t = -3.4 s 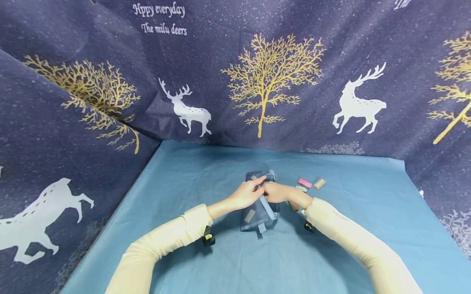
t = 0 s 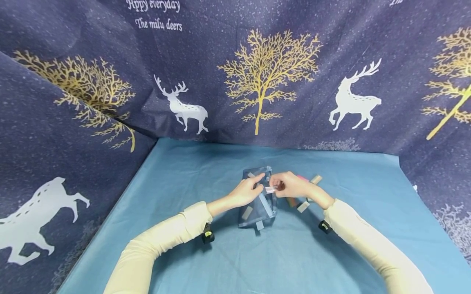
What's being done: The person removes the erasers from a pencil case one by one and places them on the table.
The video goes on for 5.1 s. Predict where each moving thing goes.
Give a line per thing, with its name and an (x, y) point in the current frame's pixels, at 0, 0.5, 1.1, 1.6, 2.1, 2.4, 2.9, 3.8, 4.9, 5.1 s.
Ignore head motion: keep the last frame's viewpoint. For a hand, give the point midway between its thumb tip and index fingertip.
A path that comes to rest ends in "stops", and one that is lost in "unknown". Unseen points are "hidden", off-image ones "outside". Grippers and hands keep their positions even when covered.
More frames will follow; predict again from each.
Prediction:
pale pink printed eraser: (270, 189) (274, 188) (279, 186) (282, 183) (286, 182) (289, 181) (294, 181) (298, 181) (306, 181) (308, 182)
right hand: (274, 192) (277, 190) (281, 189) (284, 186) (288, 185) (291, 184) (295, 184) (300, 183) (308, 181) (311, 182)

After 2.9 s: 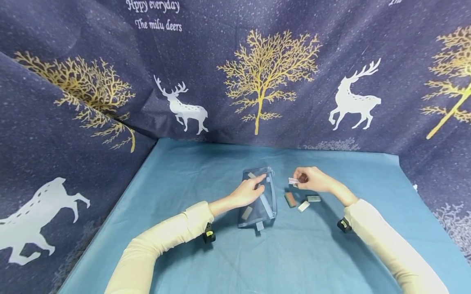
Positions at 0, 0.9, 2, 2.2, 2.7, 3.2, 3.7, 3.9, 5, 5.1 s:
pale pink printed eraser: (294, 180) (298, 181) (306, 181) (308, 181) (314, 179) (319, 182) (320, 183) (322, 185) (325, 187) (326, 187)
right hand: (295, 184) (300, 183) (308, 181) (311, 182) (317, 181) (323, 182) (323, 184) (326, 185) (326, 184) (326, 181)

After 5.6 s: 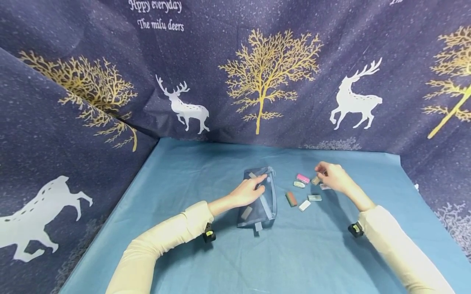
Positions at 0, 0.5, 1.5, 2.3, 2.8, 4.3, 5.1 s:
right hand: (317, 172) (298, 180) (275, 188) (263, 187) (259, 189) (259, 198) (264, 199)

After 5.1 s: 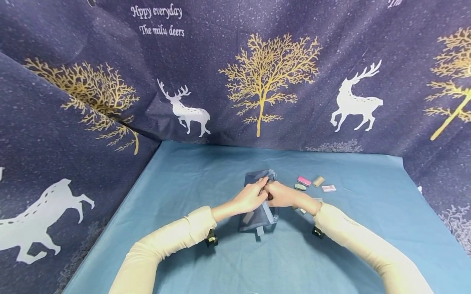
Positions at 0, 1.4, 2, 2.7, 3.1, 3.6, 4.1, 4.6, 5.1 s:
small white eraser: hidden (270, 199) (272, 198) (279, 201) (281, 202) (281, 207) (282, 208) (282, 209) (285, 212)
right hand: (265, 202) (273, 201) (277, 201) (283, 203) (284, 204) (284, 208) stops

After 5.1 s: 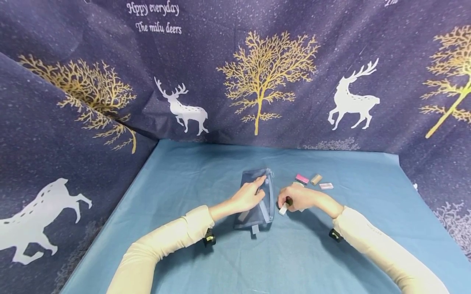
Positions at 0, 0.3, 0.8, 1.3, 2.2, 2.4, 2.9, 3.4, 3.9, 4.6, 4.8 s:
white rectangular eraser: (244, 216) (244, 216) (244, 216) (244, 216) (244, 216) (247, 215) (249, 214) (256, 206) (264, 202) (268, 200) (269, 200)
right hand: (284, 208) (278, 202) (270, 202) (264, 208) (250, 211) (249, 210) (251, 209) (261, 205) (267, 202) (272, 201) (272, 201)

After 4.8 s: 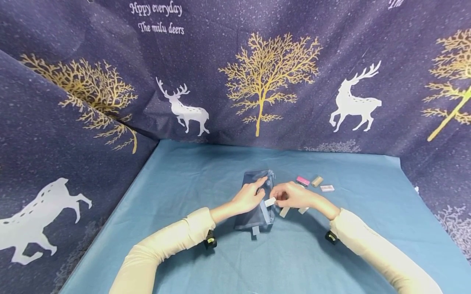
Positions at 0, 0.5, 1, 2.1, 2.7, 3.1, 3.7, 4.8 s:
white rectangular eraser: (270, 202) (273, 203) hidden (286, 206) (286, 209) (287, 210) (291, 214) (294, 219)

